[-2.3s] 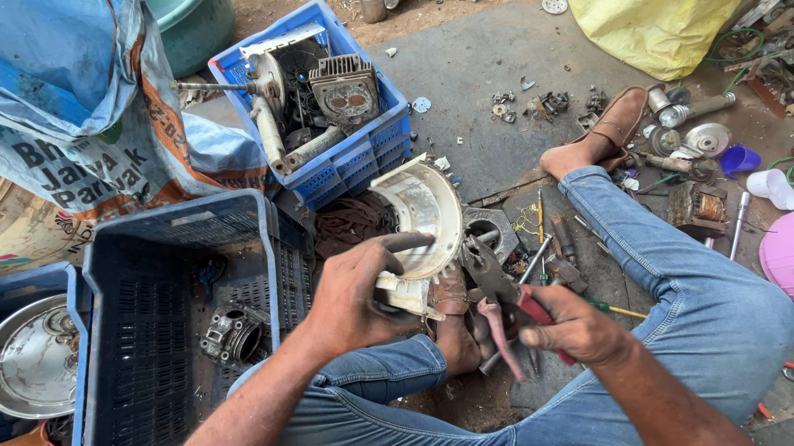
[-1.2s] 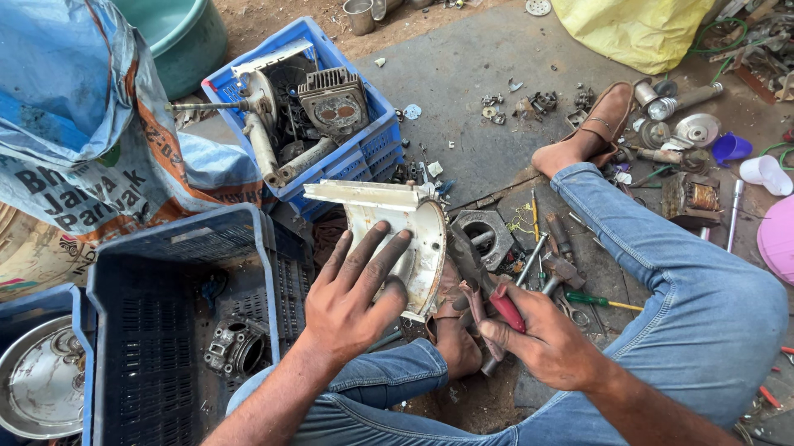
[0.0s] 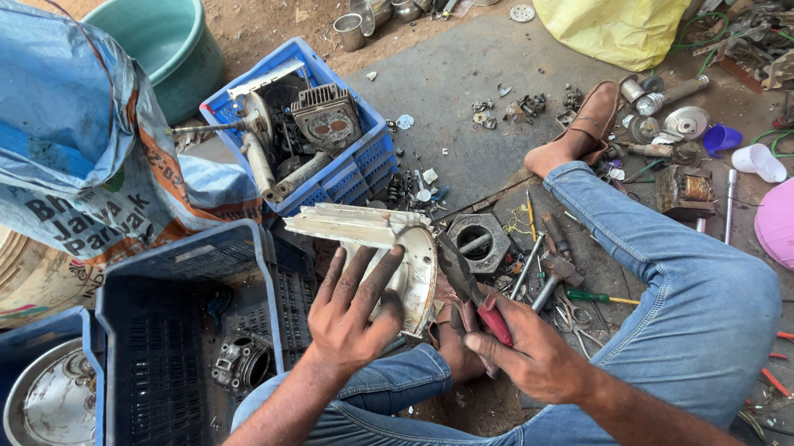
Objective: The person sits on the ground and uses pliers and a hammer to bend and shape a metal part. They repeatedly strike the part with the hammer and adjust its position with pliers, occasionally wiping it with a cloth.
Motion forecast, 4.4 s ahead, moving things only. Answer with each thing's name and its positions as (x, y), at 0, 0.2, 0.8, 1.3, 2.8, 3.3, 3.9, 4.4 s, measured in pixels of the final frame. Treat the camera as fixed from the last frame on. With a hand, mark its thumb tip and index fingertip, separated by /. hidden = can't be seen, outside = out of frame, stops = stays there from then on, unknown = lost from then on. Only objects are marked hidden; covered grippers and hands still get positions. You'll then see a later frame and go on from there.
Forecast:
curved ribbed metal housing: (378, 260) (383, 262) (392, 263) (392, 258) (416, 307) (422, 278) (424, 270) (424, 271)
pliers with pink-red handles: (474, 301) (473, 303) (469, 297) (473, 288) (504, 264) (520, 268) (535, 281) (531, 298)
left hand: (396, 287)/(383, 300) (398, 291)/(387, 303) (407, 294)/(393, 300) (422, 305)/(400, 297) (395, 320)/(408, 278) (417, 350)/(415, 290) (423, 326)/(418, 319) (427, 319)/(414, 318)
right hand: (471, 342)/(464, 322) (462, 349)/(459, 325) (446, 342)/(454, 332) (459, 321)/(461, 284) (504, 284)/(493, 246) (512, 291)/(506, 267) (521, 294)/(514, 267) (519, 303)/(516, 277)

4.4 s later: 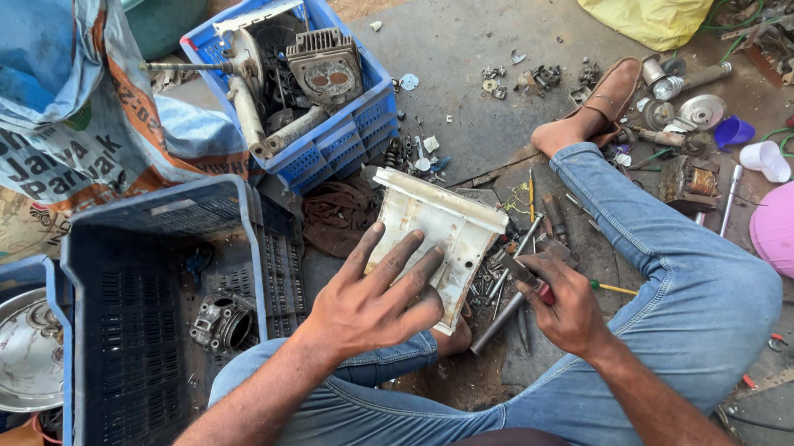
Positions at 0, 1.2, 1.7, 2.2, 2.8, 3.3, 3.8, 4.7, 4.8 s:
curved ribbed metal housing: (432, 245) (378, 240) (390, 249) (401, 253) (419, 247) (460, 274) (455, 265) (443, 252) (437, 250)
pliers with pink-red handles: (531, 280) (486, 302) (480, 304) (476, 303) (475, 304) hidden hidden (474, 310) (472, 307)
left hand: (431, 296)/(417, 293) (359, 246)/(370, 219) (357, 256)/(374, 225) (358, 258)/(379, 232) (401, 313)/(404, 266) (436, 323)/(445, 326) (430, 312)/(450, 316) (432, 311)/(450, 297) (415, 305)/(448, 289)
right hand: (518, 284)/(518, 258) (482, 324)/(499, 317) (485, 328)/(502, 320) (482, 325)/(495, 319) (477, 327)/(493, 318) (463, 312)/(454, 289) (462, 322)/(469, 296) (472, 327)/(485, 324) (473, 326)/(485, 322)

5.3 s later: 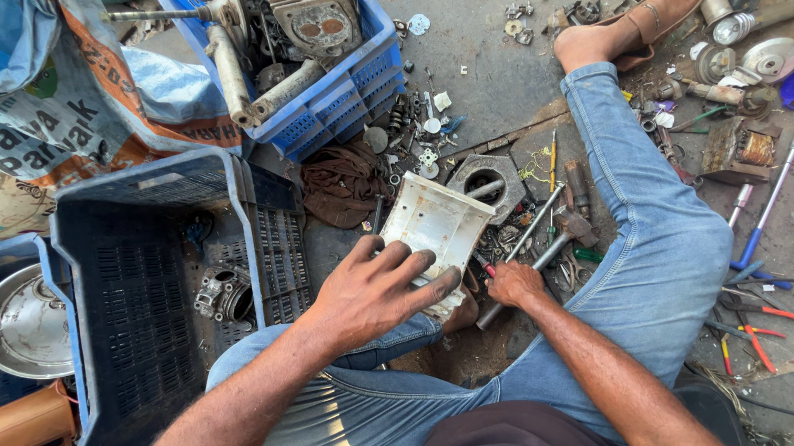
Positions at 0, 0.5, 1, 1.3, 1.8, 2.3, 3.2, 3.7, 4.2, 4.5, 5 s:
curved ribbed metal housing: (433, 238) (425, 245) (435, 240) (445, 236) (471, 246) (467, 233) (480, 258) (476, 263) (475, 262) (470, 261) (464, 261)
pliers with pink-red handles: (486, 266) (486, 264) (487, 275) (489, 292) stops
left hand: (417, 299)/(455, 276) (392, 307)/(438, 255) (402, 299)/(441, 268) (414, 292)/(449, 290) (418, 273)/(472, 271) (436, 284)/(406, 208) (416, 274)/(426, 263) (432, 288)/(405, 251) (455, 316)/(420, 214) (461, 322)/(436, 239) (431, 261)/(436, 258)
right hand: (488, 282)/(502, 278) (490, 280)/(502, 276) (490, 280)/(504, 273) (498, 238)/(484, 238) (515, 240)/(499, 217) (514, 271)/(526, 225) (491, 287)/(553, 236) (501, 302)/(560, 269) (488, 287)/(488, 278) (491, 288)/(484, 251) (493, 285)/(474, 241)

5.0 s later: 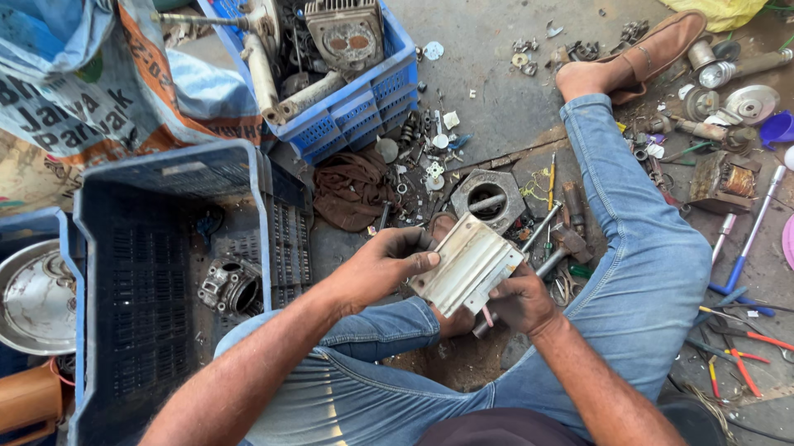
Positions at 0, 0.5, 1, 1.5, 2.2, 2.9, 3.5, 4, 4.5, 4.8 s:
curved ribbed metal housing: (466, 265) (454, 272) (450, 269) (450, 269) (440, 273) (493, 249) (503, 244) (451, 189) (424, 203) (423, 204)
left hand: (438, 258)/(442, 258) (432, 265)/(440, 257) (428, 272)/(433, 256) (428, 277)/(434, 250) (411, 274)/(429, 262) (477, 230)/(482, 220) (449, 228)/(453, 213) (406, 204)/(407, 199) (403, 196)/(400, 197) (405, 201)/(396, 204)
right hand: (491, 292)/(475, 251) (481, 289)/(465, 266) (476, 292)/(461, 262) (474, 291)/(463, 263) (450, 284)/(452, 263) (519, 237)/(516, 232) (529, 227)/(528, 222) (498, 203)/(495, 201) (451, 222)/(453, 218) (452, 225)/(455, 225)

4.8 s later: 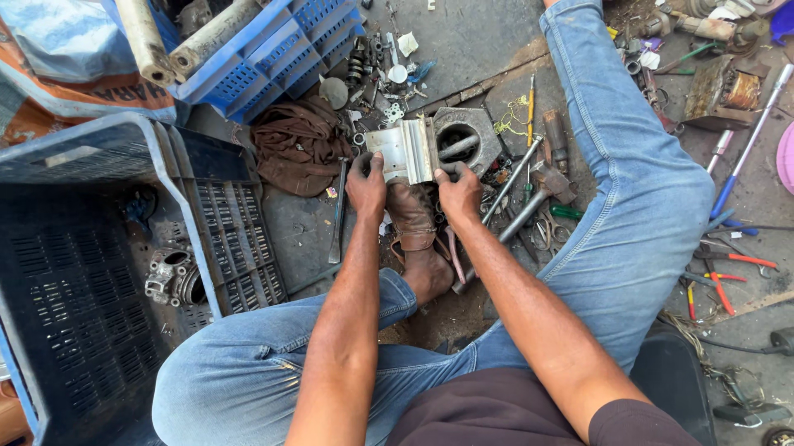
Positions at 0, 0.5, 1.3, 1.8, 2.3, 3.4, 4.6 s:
curved ribbed metal housing: (402, 152) (399, 158) (404, 153) (408, 152) (412, 151) (412, 140) (265, 120)
left hand: (379, 154)/(369, 155) (371, 167)/(361, 163) (420, 159)/(398, 146) (423, 162)/(408, 149) (413, 162)/(404, 151) (404, 147)/(397, 127) (235, 133)/(222, 107)
right hand: (438, 173)/(443, 172) (441, 176)/(445, 175) (473, 168)/(473, 166) (476, 168)/(478, 164) (475, 168)/(475, 169) (472, 168)/(472, 169) (528, 149)/(529, 146)

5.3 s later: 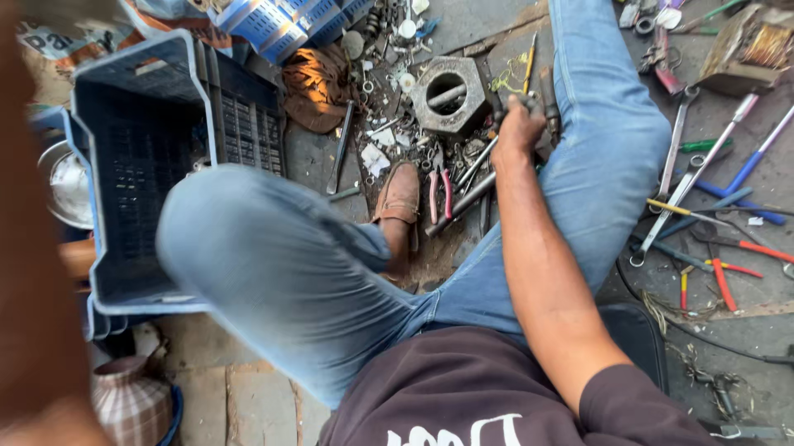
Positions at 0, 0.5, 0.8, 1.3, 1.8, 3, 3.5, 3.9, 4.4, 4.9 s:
curved ribbed metal housing: (327, 88) (364, 123) (377, 119) (392, 118) (390, 126) stops
brown cloth rag: (316, 88) (316, 88) (316, 88) (316, 88) (316, 88) (316, 92) (278, 80) (189, 53) (164, 49) (256, 31)
left hand: (178, 72)/(177, 56) (360, 119)/(355, 110) (379, 122)/(373, 122) (393, 119)/(386, 120) (366, 128)/(362, 131) (297, 89)/(302, 53) (251, 44)/(236, 46) (122, 8)/outside (158, 29)/(149, 26) (216, 12)/(206, 7)
right hand: (513, 98)/(514, 97) (518, 57)/(524, 50) (490, 72)/(501, 63) (491, 82)/(502, 76) (470, 128)/(484, 128) (475, 170)/(500, 160) (475, 165)/(499, 156) (473, 159)/(491, 152) (470, 159)/(487, 141) (470, 155)/(486, 137)

